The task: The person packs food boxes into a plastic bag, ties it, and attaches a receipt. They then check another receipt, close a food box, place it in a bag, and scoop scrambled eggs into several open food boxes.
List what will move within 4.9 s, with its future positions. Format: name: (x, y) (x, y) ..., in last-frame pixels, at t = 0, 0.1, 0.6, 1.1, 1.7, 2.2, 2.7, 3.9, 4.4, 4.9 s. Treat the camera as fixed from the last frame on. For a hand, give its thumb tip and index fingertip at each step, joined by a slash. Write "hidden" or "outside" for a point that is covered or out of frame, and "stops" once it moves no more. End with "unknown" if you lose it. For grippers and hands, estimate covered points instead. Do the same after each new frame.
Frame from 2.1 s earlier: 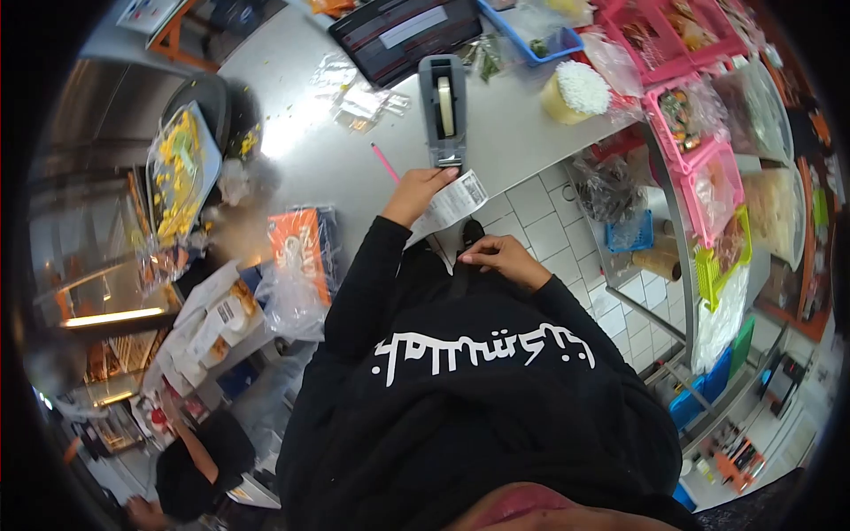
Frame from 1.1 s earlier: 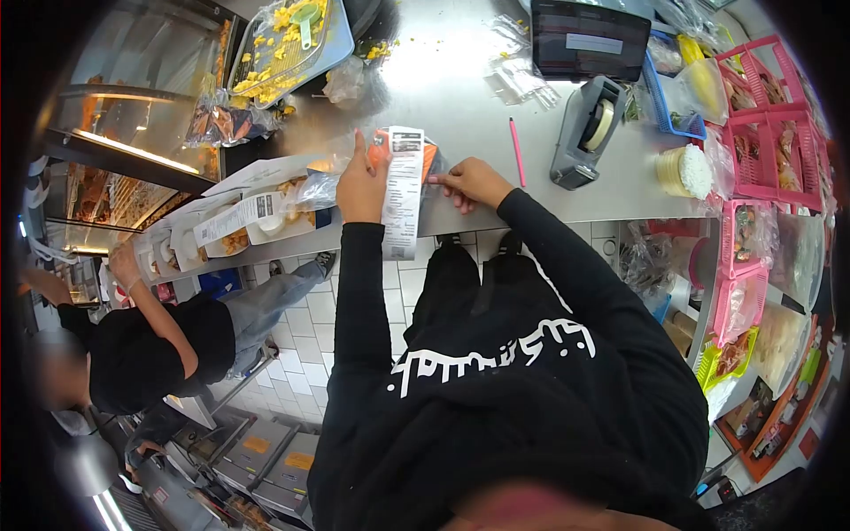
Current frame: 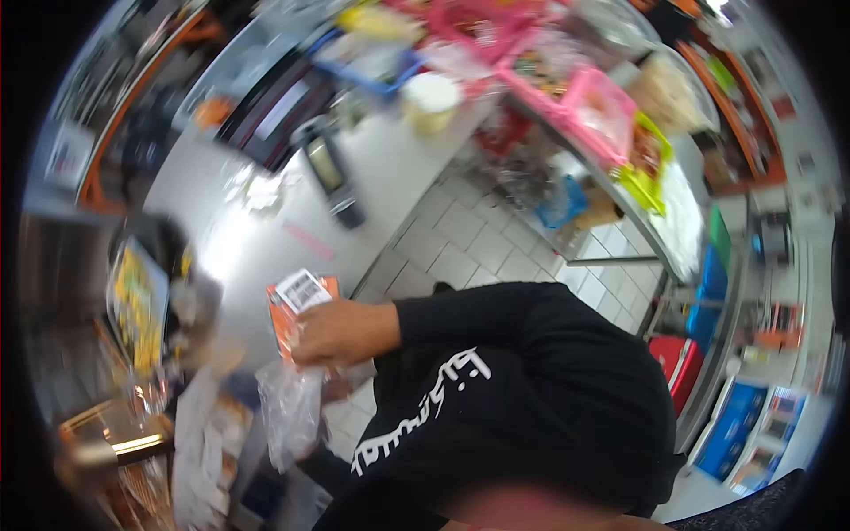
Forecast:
white paper receipt: (305, 295) (364, 269) (685, 182) hidden hidden hidden hidden hidden hidden hidden
orange food box in clear plastic bag: (297, 356) (342, 336) (696, 190) (697, 159) hidden hidden hidden hidden hidden hidden
pink pen: (309, 242) (309, 242) (309, 242) (309, 242) (269, 319) (244, 380) (241, 339) (240, 467) (262, 480) (241, 463)
long white order receipt: (212, 443) (212, 443) (212, 443) (212, 443) (212, 443) (214, 446) (212, 456) (194, 467) (211, 493) (249, 504)
open food box with rice and chicken strips: (225, 414) (225, 414) (225, 414) (225, 414) (225, 414) (225, 414) (228, 390) (206, 364) stops
left hand: (309, 385)/(318, 368) (326, 385)/(337, 366) (520, 271)/(509, 258) (483, 268)/(478, 255) (311, 447)/(311, 432) (217, 443)/(205, 440) (207, 439)/(203, 438) (162, 530)/(139, 498) outside (225, 522)/(223, 519)
right hand: (313, 361)/(311, 357) (363, 333)/(360, 331) (714, 188)/(706, 191) (675, 167)/(677, 160) (305, 264)/(281, 253) (240, 394)/(238, 380) (238, 354)/(240, 346) (240, 493)/(243, 485) (268, 502)/(270, 491) (244, 458)/(231, 463)

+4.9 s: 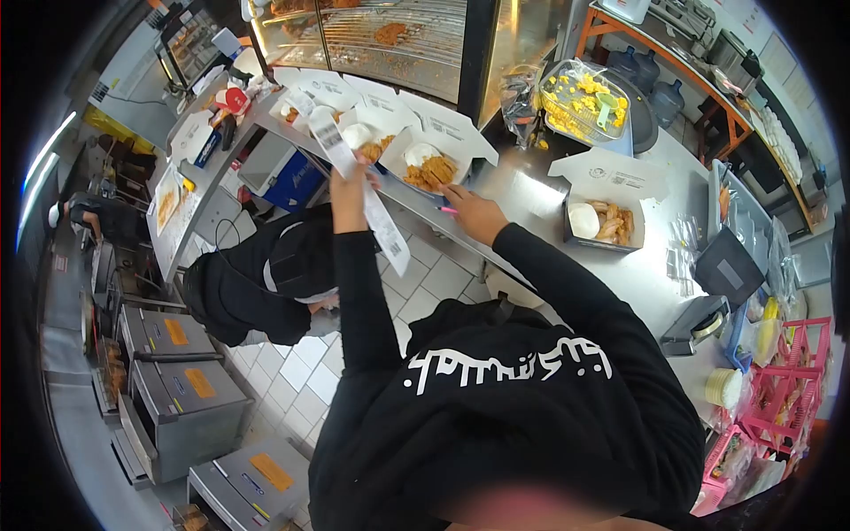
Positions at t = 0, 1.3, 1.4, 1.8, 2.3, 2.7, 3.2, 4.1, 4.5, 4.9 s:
pink pen: (449, 210) (648, 244) (647, 246) (657, 271) (644, 282) stops
long white order receipt: (361, 192) (405, 219) (427, 215) (518, 191) (599, 74) (552, 34) (564, 79) (567, 84) (568, 86) (561, 88)
open food box with rice and fried chicken: (426, 165) (558, 165) stops
open food box with rice and fried chicken: (367, 141) (397, 182) (412, 179) (461, 172) (430, 157) stops
light green plastic scoop: (606, 108) (606, 108) (606, 108) (606, 108) (606, 108) (606, 99) (615, 83) (612, 89) (609, 88) (593, 88)
left hand: (361, 158)/(360, 154) (386, 207)/(377, 198) (407, 205)/(395, 195) (466, 182)/(466, 183) (501, 51)/(561, 55) (499, 16)/(559, 28) (558, 54)/(574, 74) (553, 79)/(562, 92) (558, 80)/(562, 93) (549, 89)/(552, 98)
right hand: (455, 215)/(448, 195) (644, 243)/(646, 238) (642, 246)/(645, 240) (654, 262)/(661, 257) (623, 112)/(627, 115) (598, 112)/(611, 118) (626, 94)/(629, 93) (625, 101)/(626, 105) (621, 100)/(620, 102) (607, 100)/(603, 100)

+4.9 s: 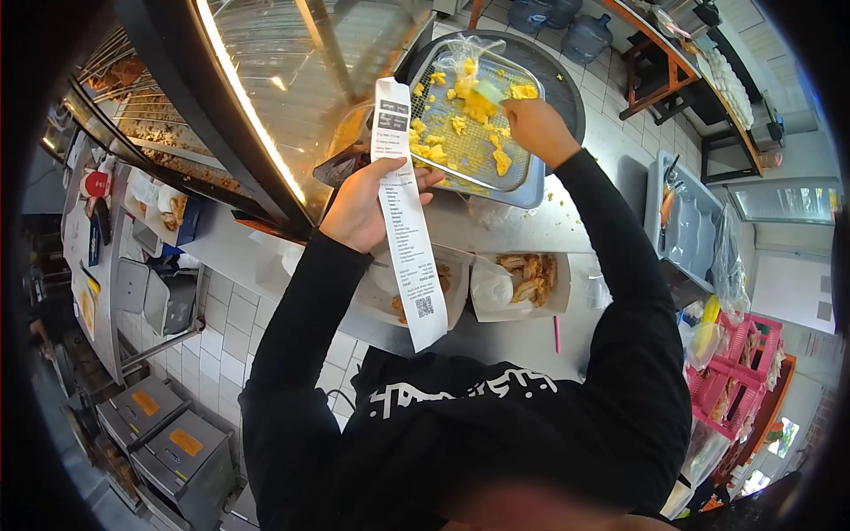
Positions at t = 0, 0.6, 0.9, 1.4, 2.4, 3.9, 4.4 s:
long white order receipt: (405, 216) (398, 218) (394, 223) (353, 308) (416, 232) (401, 226) (393, 252)
light green plastic scoop: (489, 94) (431, 140) (462, 117) (566, 283) (525, 97) (434, 146) (475, 113)
left hand: (402, 159)/(414, 153) (393, 156)/(409, 144) (391, 161)/(410, 149) (348, 268)/(375, 253) (421, 159)/(433, 149) (391, 159)/(406, 144) (391, 180)/(416, 158)
right hand: (510, 115)/(504, 111) (457, 153)/(452, 147) (495, 134)/(482, 131) (587, 314)/(575, 299) (535, 109)/(534, 110) (468, 162)/(461, 158) (503, 143)/(496, 142)

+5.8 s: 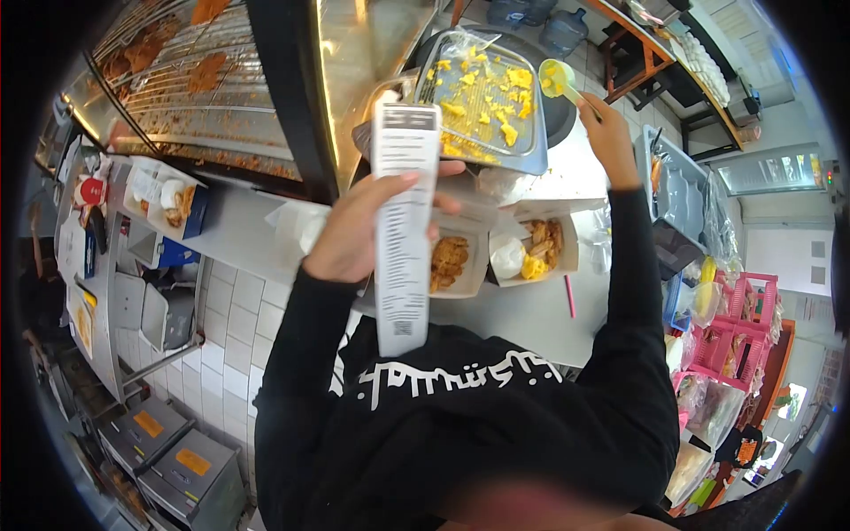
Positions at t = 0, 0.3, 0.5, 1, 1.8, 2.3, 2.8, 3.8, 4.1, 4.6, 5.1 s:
long white order receipt: (404, 226) (447, 174) (444, 167) (437, 164) (433, 172) (435, 171) (430, 176) (207, 316) (231, 346) (242, 369) (348, 341)
light green plastic scoop: (560, 81) (510, 66) (521, 100) (490, 128) (445, 110) (492, 145) (430, 115) (380, 246) (318, 230) (342, 203) (515, 89)
left hand: (407, 172)/(436, 152) (448, 116)/(458, 113) (443, 112)/(455, 109) (436, 112)/(451, 108) (434, 115)/(443, 111) (434, 115)/(445, 109) (429, 118)/(443, 116) (178, 308)/(200, 259) (174, 333)/(202, 287) (160, 349)/(209, 297) (247, 282)/(399, 248)
right hand: (575, 104)/(574, 99) (528, 77)/(530, 77) (534, 82)/(536, 87) (517, 117)/(519, 119) (508, 105)/(483, 100) (533, 134)/(534, 146) (471, 116)/(468, 113) (419, 278)/(408, 273) (334, 284)/(324, 264) (362, 274)/(355, 261) (561, 143)/(552, 130)

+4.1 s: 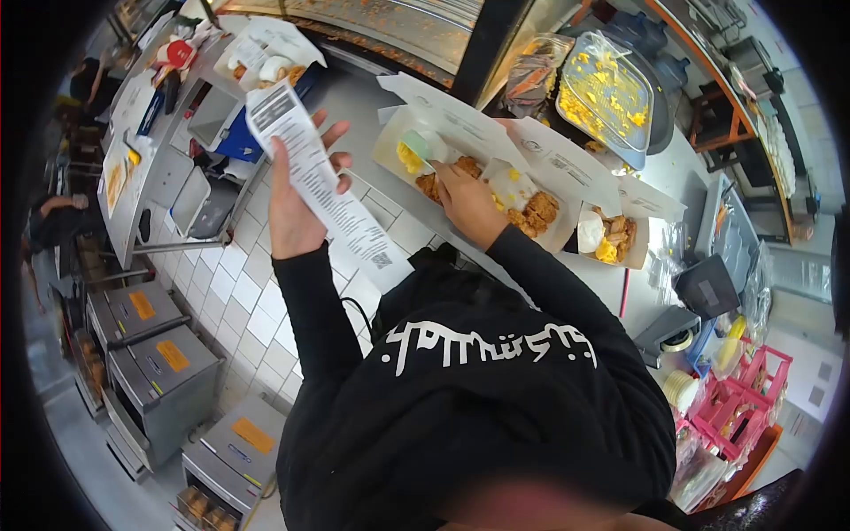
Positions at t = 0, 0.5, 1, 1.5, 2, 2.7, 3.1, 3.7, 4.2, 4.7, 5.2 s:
long white order receipt: (323, 186) (345, 196) (545, 163) (735, 300) (738, 410) (747, 429) (749, 448) (754, 449) (755, 444) (752, 436) (745, 388)
light green plastic scoop: (418, 147) (459, 126) (635, 88) stops
small clear packet of greens: hidden hidden hidden hidden hidden hidden hidden hidden hidden (707, 499) (699, 382)
left hand: (268, 141)/(321, 116) (259, 131)/(358, 102) (513, 49)/(612, 110) (786, 269)/(769, 303) (771, 400)/(753, 414) (770, 418)/(751, 435) (769, 438)/(754, 451) (774, 440)/(762, 448) (775, 434)/(762, 443) (766, 429)/(756, 434) (744, 406)/(752, 381)
right hand: (440, 184)/(437, 163) (498, 165)/(488, 157) (674, 137)/(666, 129) (664, 366)/(665, 346) (701, 428)/(694, 425) (710, 445)/(710, 439) (712, 492)/(713, 488) (686, 483)/(687, 483) (701, 492)/(702, 494) (705, 505)/(706, 503) (729, 409)/(733, 400)

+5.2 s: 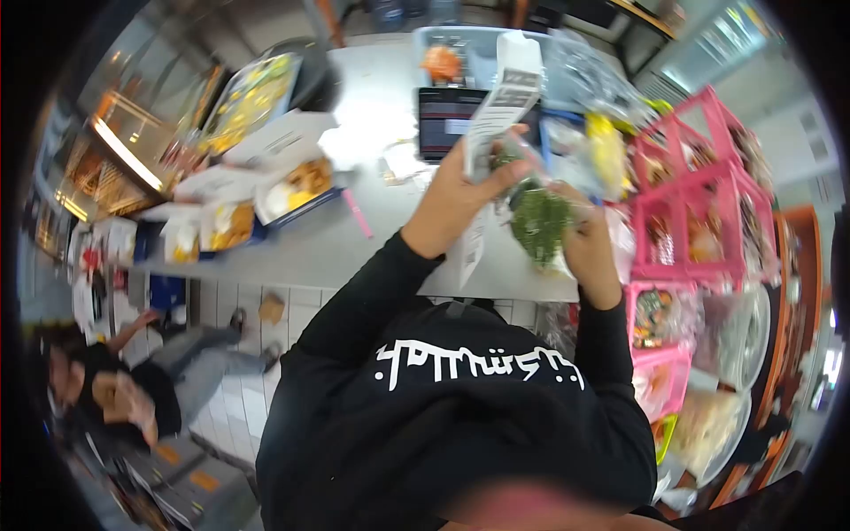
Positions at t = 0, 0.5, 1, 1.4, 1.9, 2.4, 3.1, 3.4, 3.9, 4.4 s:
long white order receipt: (486, 153) (196, 256) (181, 261) (156, 232) (186, 254) (217, 213) (290, 209) (266, 210) (206, 271) (173, 350)
small clear packet of greens: (539, 223) (285, 171) (299, 176) stops
small clear packet of greens: hidden (249, 258) (222, 243) (232, 187) hidden hidden hidden hidden (259, 201) (259, 201)
small clear packet of greens: hidden (216, 255) (186, 245) (173, 232) hidden hidden hidden hidden hidden hidden
brown sauce packet: hidden hidden hidden hidden hidden hidden hidden hidden (393, 84) (193, 180)
left hand: (525, 175)/(514, 133) (215, 246)/(211, 243) (183, 241)/(187, 239) (172, 236)/(166, 240) (175, 239)/(175, 231) (197, 173)/(195, 172) (274, 163)/(257, 165) (262, 184)/(255, 182) (197, 247)/(189, 246) (155, 328)/(152, 330)
right hand: (553, 212)/(536, 192) (261, 189)/(239, 169) (197, 223)/(200, 222) (205, 197)/(206, 187) (248, 200)/(244, 191) (748, 154)/(750, 147) (745, 121)/(746, 122) (731, 118)/(734, 118) (415, 54)/(410, 51) (193, 165)/(200, 163)

